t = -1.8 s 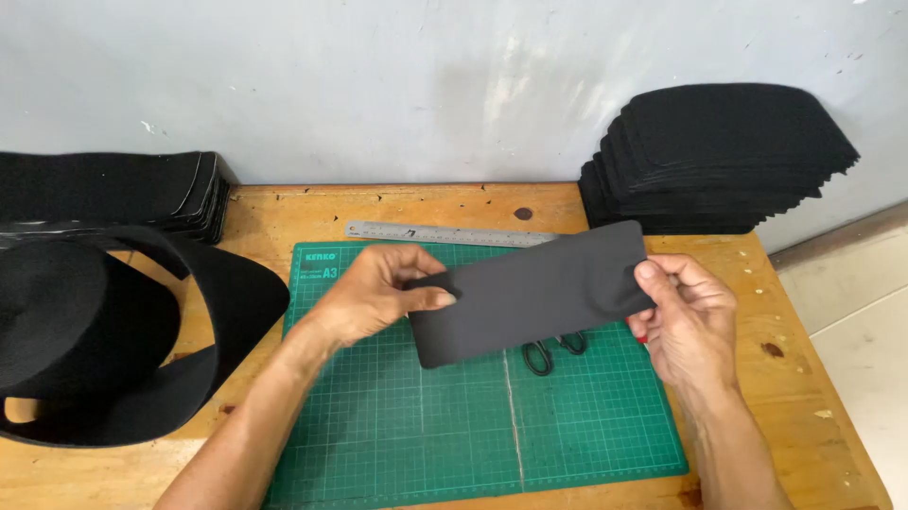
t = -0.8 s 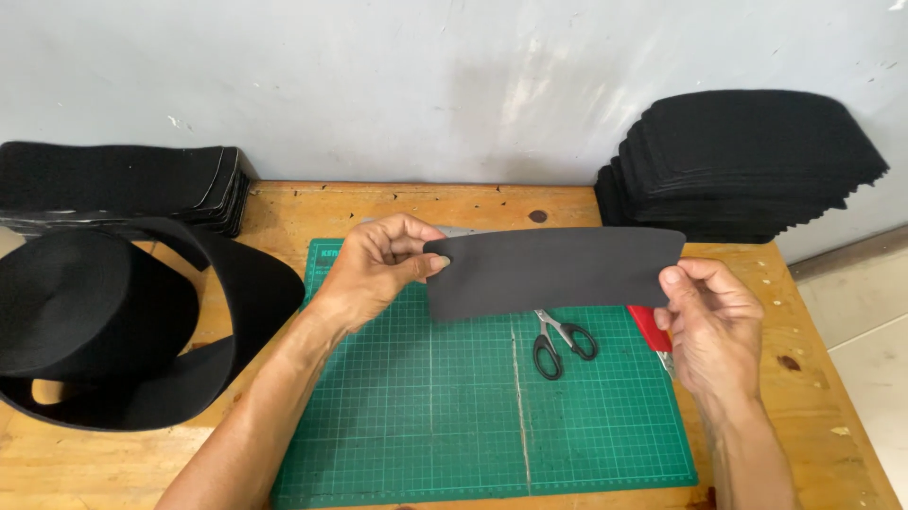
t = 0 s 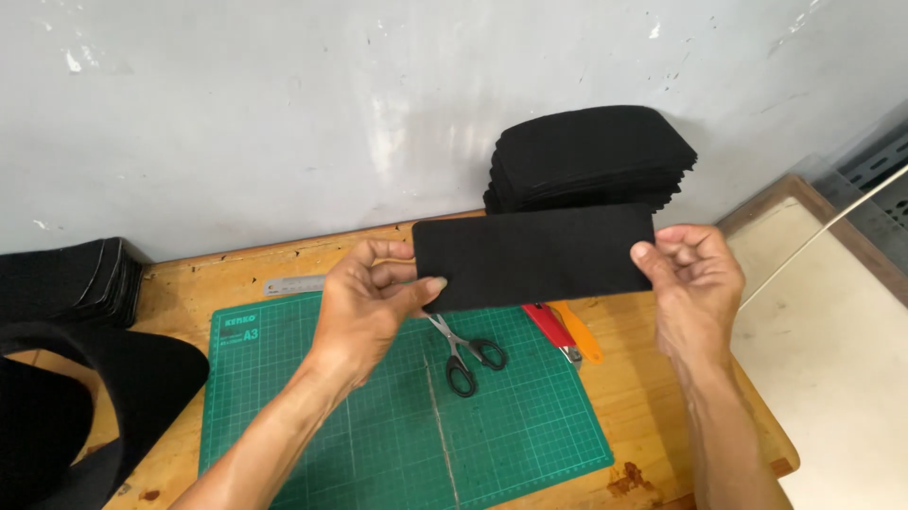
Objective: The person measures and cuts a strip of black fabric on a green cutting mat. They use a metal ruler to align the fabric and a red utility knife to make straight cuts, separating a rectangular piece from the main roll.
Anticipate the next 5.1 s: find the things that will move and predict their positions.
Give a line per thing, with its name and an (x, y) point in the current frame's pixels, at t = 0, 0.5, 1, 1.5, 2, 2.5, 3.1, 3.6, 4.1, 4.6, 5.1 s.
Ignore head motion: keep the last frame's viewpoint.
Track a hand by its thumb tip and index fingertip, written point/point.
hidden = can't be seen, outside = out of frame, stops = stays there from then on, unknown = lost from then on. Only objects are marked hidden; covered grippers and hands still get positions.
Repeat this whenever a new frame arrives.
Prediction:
rectangular black fabric piece: (533, 256) (605, 155) (600, 139) (587, 140) (555, 145) stops
black fabric roll with loose strip: (150, 380) (150, 380) (150, 380) (150, 380) (150, 380) (150, 380) (213, 414) (215, 441) (297, 442) (324, 422) (298, 428)
black-handled scissors: (463, 347) (463, 347) (463, 347) (463, 347) (463, 347) (477, 325) (487, 328) stops
left hand: (437, 287)/(414, 256) (555, 217)/(528, 158) (559, 184)/(537, 153) (520, 192)/(505, 160) (384, 283)/(371, 260) (187, 334)/(23, 321) (282, 404)/(321, 369) (340, 452)/(317, 383) (314, 493)/(295, 404) (337, 471)/(330, 389) (133, 364)/(134, 328)
right hand: (636, 244)/(664, 233) (688, 134)/(690, 133) (661, 150)/(660, 138) (661, 160)/(656, 141) (515, 355)/(515, 322) (482, 370)/(475, 349) (431, 389)/(424, 355) (446, 377)/(435, 386) (501, 407)/(496, 405) (515, 399)/(525, 405) (525, 398)/(528, 400)

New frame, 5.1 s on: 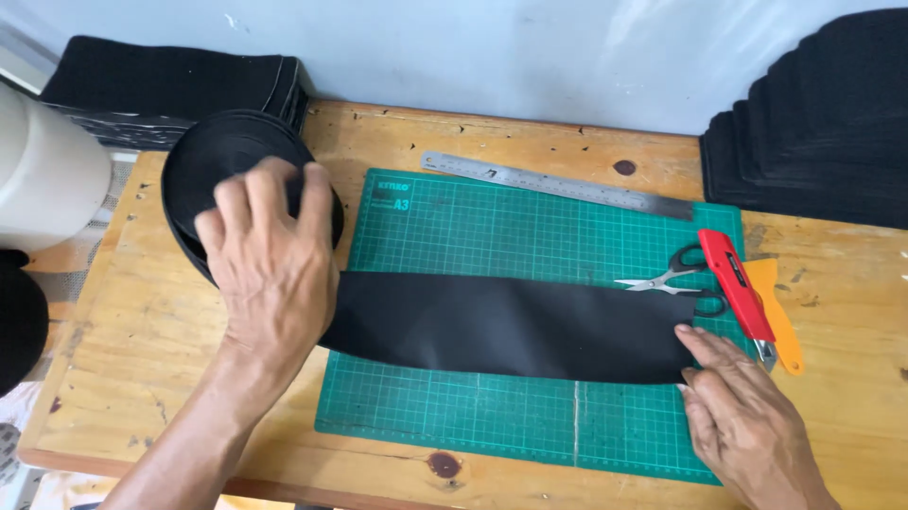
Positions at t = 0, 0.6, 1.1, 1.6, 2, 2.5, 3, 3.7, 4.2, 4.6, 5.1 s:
black fabric roll with loose strip: (440, 323) (437, 336) (438, 309) (445, 313) (449, 315) (459, 324) (454, 324) (485, 326) (497, 326) (506, 326) (510, 331)
left hand: (304, 204)/(310, 165) (270, 172)/(169, 128) (224, 150)/(122, 110) unknown
right hand: (692, 385)/(688, 386) (706, 388)/(716, 409) (706, 397)/(718, 419) (713, 392)/(721, 410) (719, 394)/(724, 413) (714, 390)/(711, 382) (701, 387)/(703, 360) (704, 386)/(707, 364) (711, 391)/(706, 362) (705, 370)/(710, 324) (720, 396)/(710, 353)

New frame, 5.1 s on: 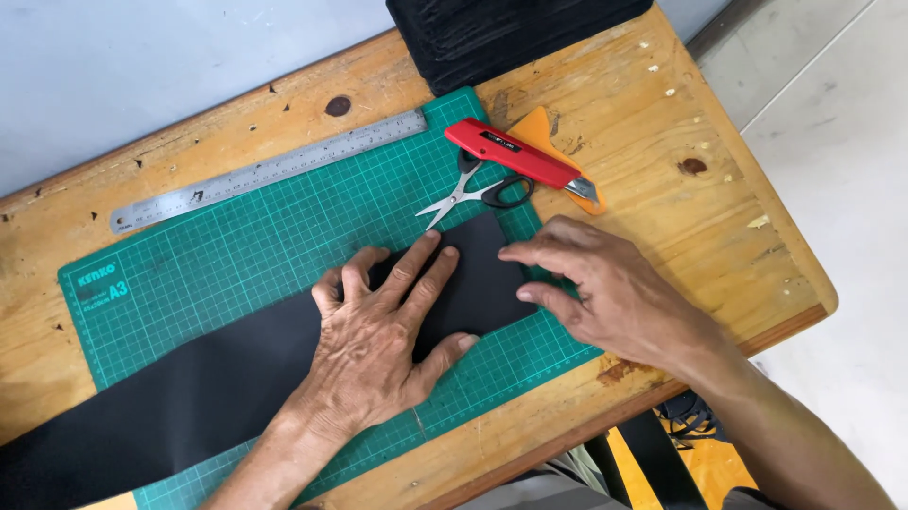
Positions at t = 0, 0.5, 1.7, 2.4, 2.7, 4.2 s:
black fabric roll with loose strip: (260, 368) (265, 368) (276, 369) (281, 365) (269, 374) (284, 364)
left hand: (471, 340)/(451, 251) (498, 326)/(473, 255) (510, 322)/(493, 243) (509, 323)/(495, 242) (490, 319)/(475, 239) (517, 324)/(495, 243)
right hand: (518, 293)/(497, 253) (529, 297)/(503, 260) (538, 291)/(505, 258) (561, 264)/(545, 240) (562, 260)/(550, 234) (531, 301)/(520, 260)

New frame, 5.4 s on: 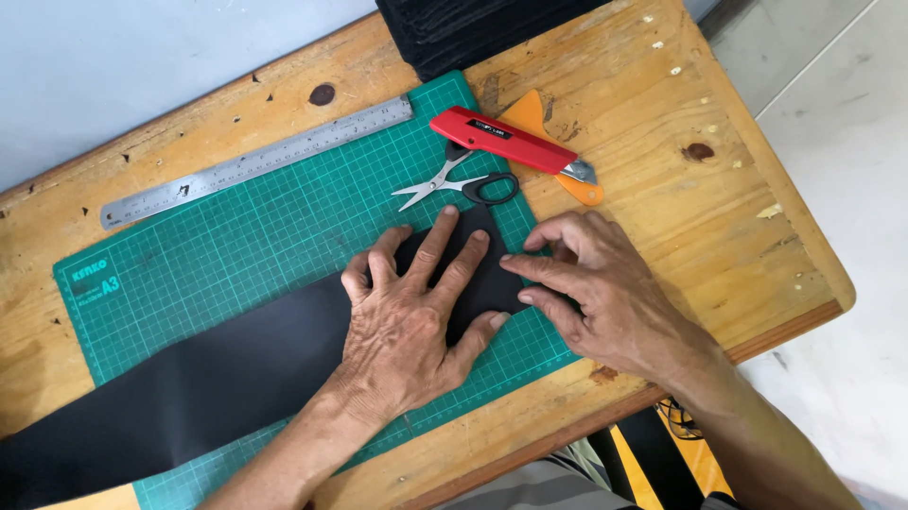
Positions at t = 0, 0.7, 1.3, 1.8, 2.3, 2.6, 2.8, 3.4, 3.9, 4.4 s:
black fabric roll with loose strip: (260, 364) (253, 367) (240, 376) (230, 390) (238, 381) (240, 379) (246, 374) (247, 381) stops
left hand: (502, 321)/(483, 234) (502, 319)/(481, 235) (438, 319)/(426, 245) (410, 346)/(392, 273) (424, 347)/(456, 305) (474, 322)/(457, 297) (479, 332)/(481, 236) (485, 319)/(481, 234) stops
right hand: (521, 290)/(504, 262) (520, 296)/(498, 263) (539, 285)/(488, 283) (524, 285)/(489, 281) (523, 291)/(488, 284) (519, 293)/(486, 283) (528, 292)/(487, 285) (522, 296)/(490, 279) (520, 296)/(507, 268) (516, 301)/(490, 288)

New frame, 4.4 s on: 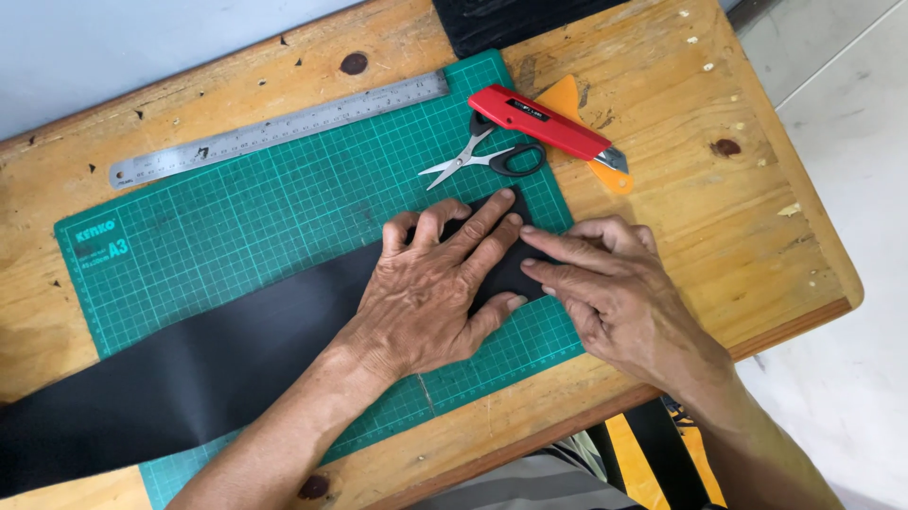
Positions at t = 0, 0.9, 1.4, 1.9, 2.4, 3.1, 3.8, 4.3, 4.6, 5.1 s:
black fabric roll with loose strip: (270, 354) (260, 353) (268, 353) (270, 352) (260, 352) (255, 354) (251, 352) (271, 348) stops
left hand: (517, 305)/(516, 219) (344, 367)/(335, 286) (318, 365)/(322, 300) (285, 394)/(304, 326) (281, 392)/(297, 325) (287, 385)/(302, 323) (286, 393)/(308, 335) (276, 400)/(287, 351) (266, 406)/(286, 356) (271, 400)/(286, 356)
right hand: (547, 285)/(521, 270) (534, 284)/(525, 268) (535, 283)/(530, 267) (537, 283)/(531, 266) (537, 282)/(532, 264) (536, 284)/(529, 262) (545, 277)/(525, 263) (541, 275)/(530, 256) (545, 275)/(532, 254) (548, 277)/(535, 263)

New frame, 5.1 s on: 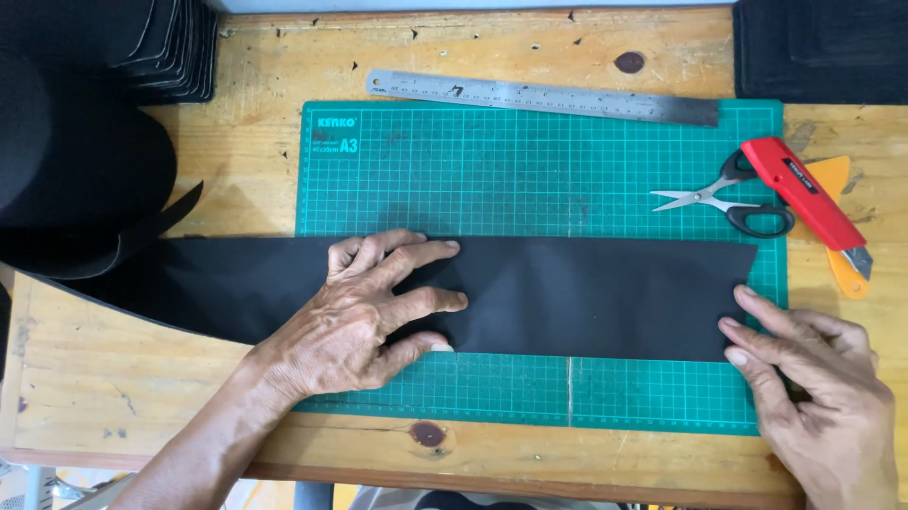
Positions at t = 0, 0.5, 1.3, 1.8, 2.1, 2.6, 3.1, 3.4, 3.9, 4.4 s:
left hand: (444, 343)/(461, 307) (449, 329)/(464, 297) (473, 327)/(461, 285) (684, 404)/(703, 299) (615, 369)/(626, 269) (473, 317)/(476, 237) (453, 331)/(470, 258) (456, 336)/(470, 257) (453, 348)/(471, 263) (452, 346)/(473, 267)

